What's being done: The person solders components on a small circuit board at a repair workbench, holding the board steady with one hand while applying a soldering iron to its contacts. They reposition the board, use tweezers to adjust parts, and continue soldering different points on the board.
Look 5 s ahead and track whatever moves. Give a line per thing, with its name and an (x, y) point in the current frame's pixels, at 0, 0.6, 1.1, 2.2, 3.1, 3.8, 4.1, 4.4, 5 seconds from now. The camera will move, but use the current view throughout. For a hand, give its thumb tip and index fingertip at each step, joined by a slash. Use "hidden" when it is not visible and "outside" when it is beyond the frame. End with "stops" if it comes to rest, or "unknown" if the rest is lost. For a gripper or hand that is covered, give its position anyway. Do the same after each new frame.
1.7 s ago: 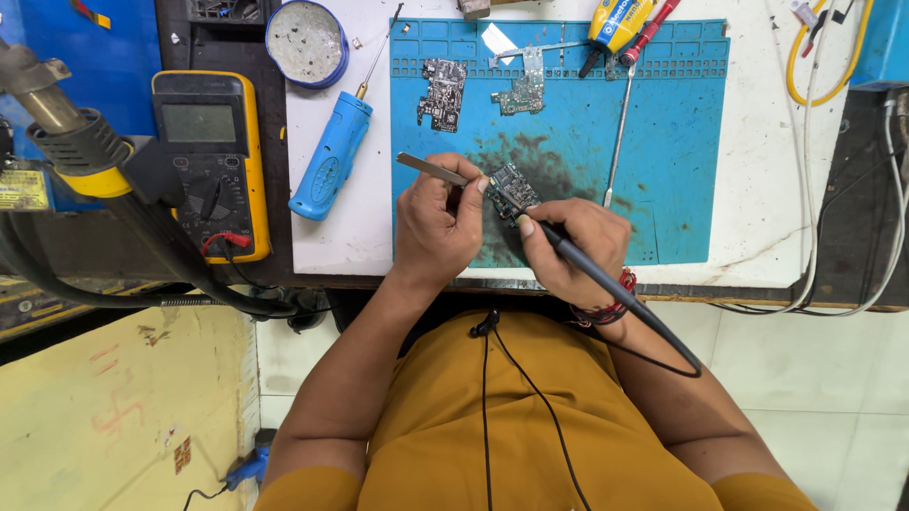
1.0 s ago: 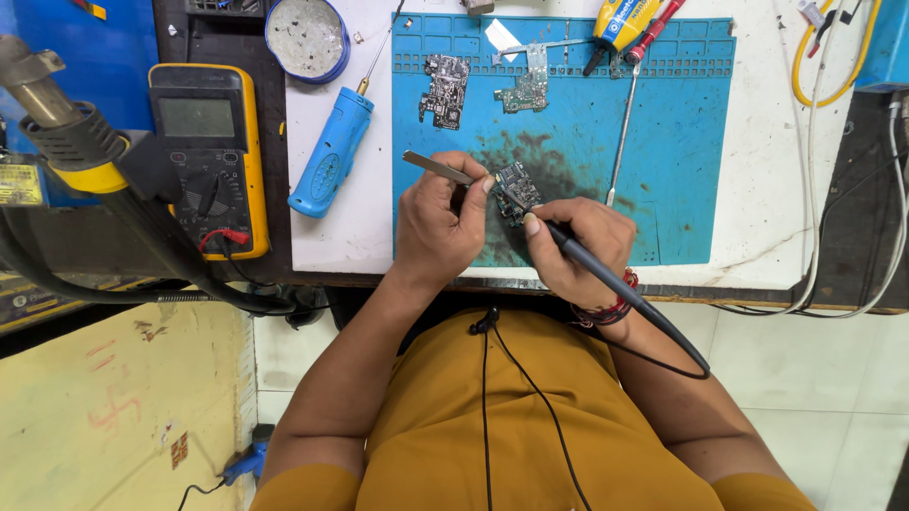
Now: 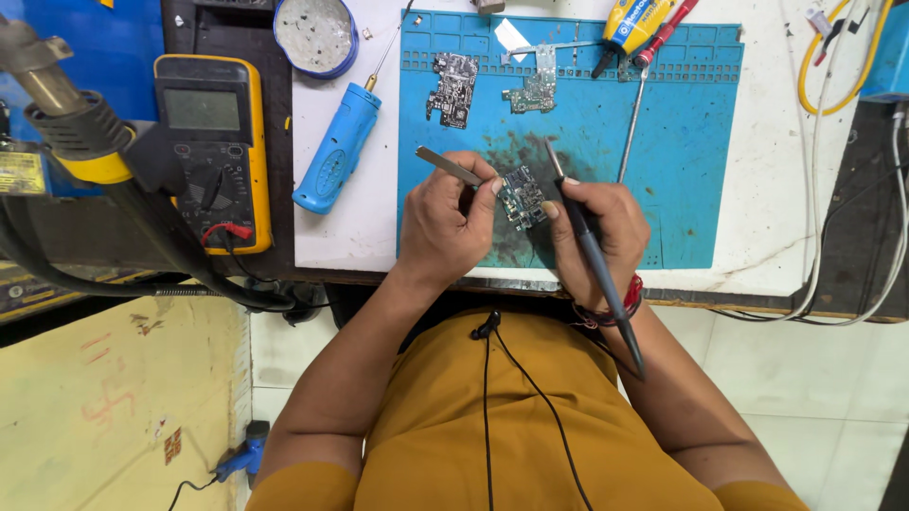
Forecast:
right hand: (550, 201)/(572, 188) (534, 214)/(545, 213) (532, 217)/(543, 213) (532, 212)/(544, 211) (530, 217)/(540, 213) (533, 211)/(545, 210) (531, 217)/(541, 215) (536, 214)/(543, 214) (541, 213)/(548, 213)

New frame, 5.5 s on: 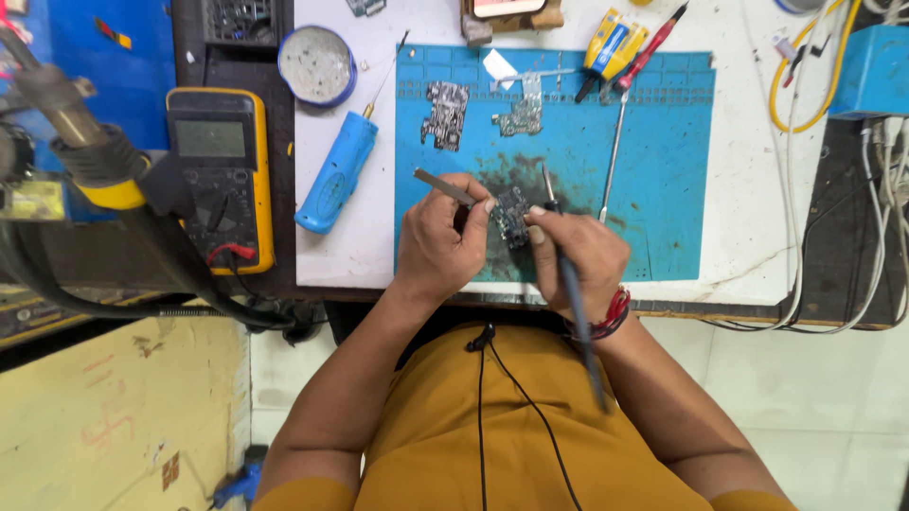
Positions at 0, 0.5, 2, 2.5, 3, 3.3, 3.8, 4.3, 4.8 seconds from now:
dark gray soldering iron: (571, 281) (538, 262) (572, 273) stops
small dark circuit board: (513, 217) (503, 208) (516, 191) stops
right hand: (532, 222)/(534, 208) (526, 241)/(507, 196) (527, 235)/(535, 232) stops

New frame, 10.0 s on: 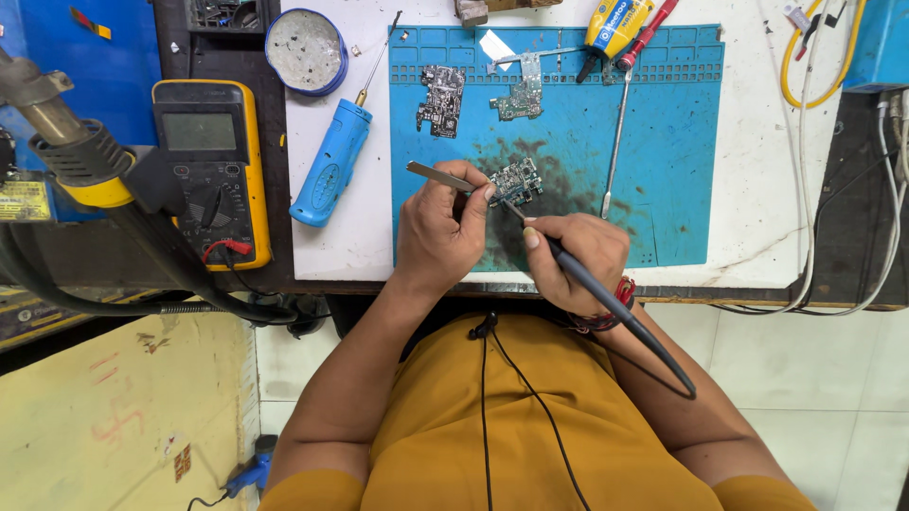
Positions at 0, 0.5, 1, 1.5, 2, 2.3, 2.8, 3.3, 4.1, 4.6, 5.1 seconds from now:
dark gray soldering iron: (575, 267) (578, 265) (543, 235) (545, 236) (589, 258) (578, 265) (576, 265) (532, 242) (586, 239) (591, 246) (592, 252)
metal tweezers: (446, 179) (446, 179) (447, 178) (448, 179) (439, 177) (437, 176) (436, 176) (403, 176) (444, 184) stops
small dark circuit board: (516, 182) (515, 181) (510, 180) (491, 176) (492, 179) (491, 179) (491, 180) (485, 188) (495, 191) stops
left hand: (490, 186)/(478, 181) (489, 186)/(479, 181) (491, 187)/(479, 182) (494, 188)/(481, 183) (489, 185)/(479, 180) (484, 183)/(476, 181) (483, 185)/(472, 180) (464, 179)/(451, 174) (494, 190)/(485, 185) (495, 184)/(487, 179) (490, 182)/(484, 180)
right hand: (529, 227)/(535, 225) (538, 225)/(541, 216) (509, 211)/(532, 172) (522, 197)/(518, 168) (538, 222)/(550, 209) (527, 230)/(535, 221) (526, 228)/(532, 221) (489, 224)/(511, 179) (560, 209)/(580, 177) (540, 219)/(548, 208) (547, 218)/(555, 203)

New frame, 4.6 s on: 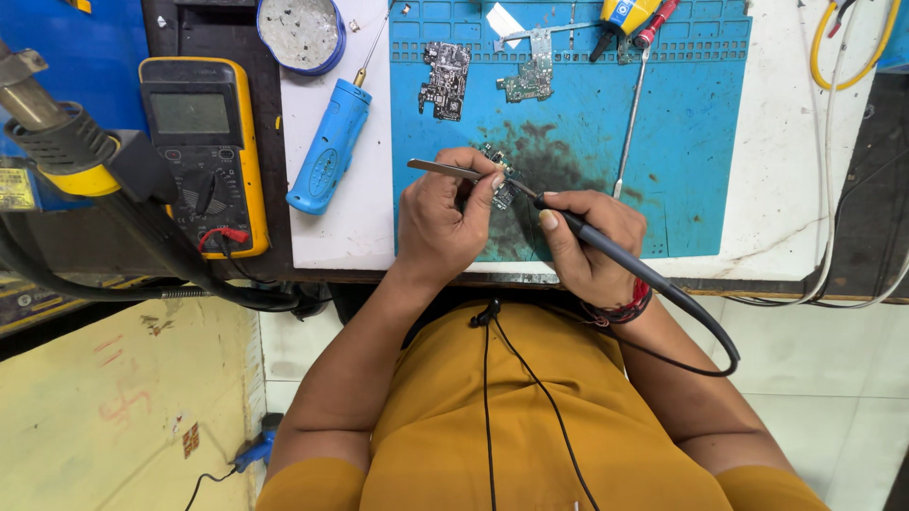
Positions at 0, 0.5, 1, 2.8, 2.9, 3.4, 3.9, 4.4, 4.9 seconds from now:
dark gray soldering iron: (598, 240) (599, 246) (591, 251) stops

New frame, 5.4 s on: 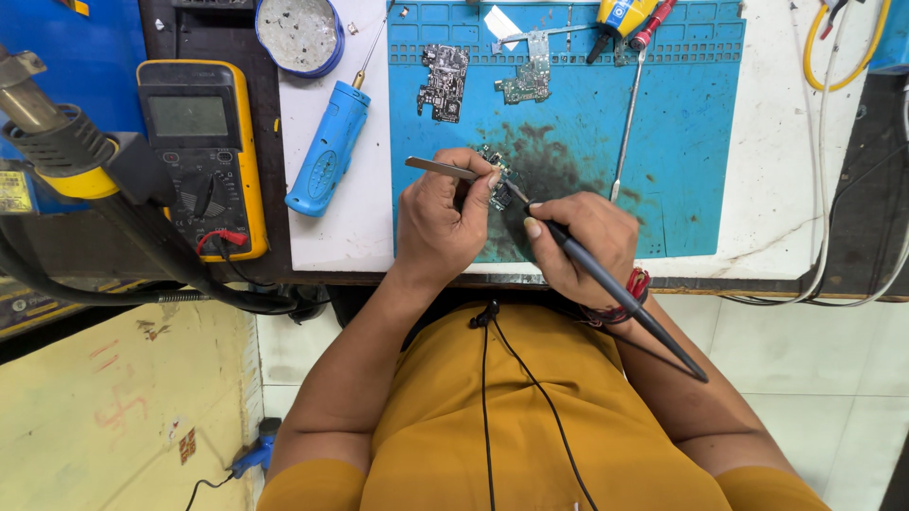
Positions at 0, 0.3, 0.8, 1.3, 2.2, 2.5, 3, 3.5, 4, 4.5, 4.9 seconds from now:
dark gray soldering iron: (579, 255) (584, 251) (598, 240) (597, 247) (590, 250) stops
right hand: (533, 215)/(542, 209) (535, 214)/(544, 208) (548, 204)/(564, 189) (541, 210)/(550, 206) stops

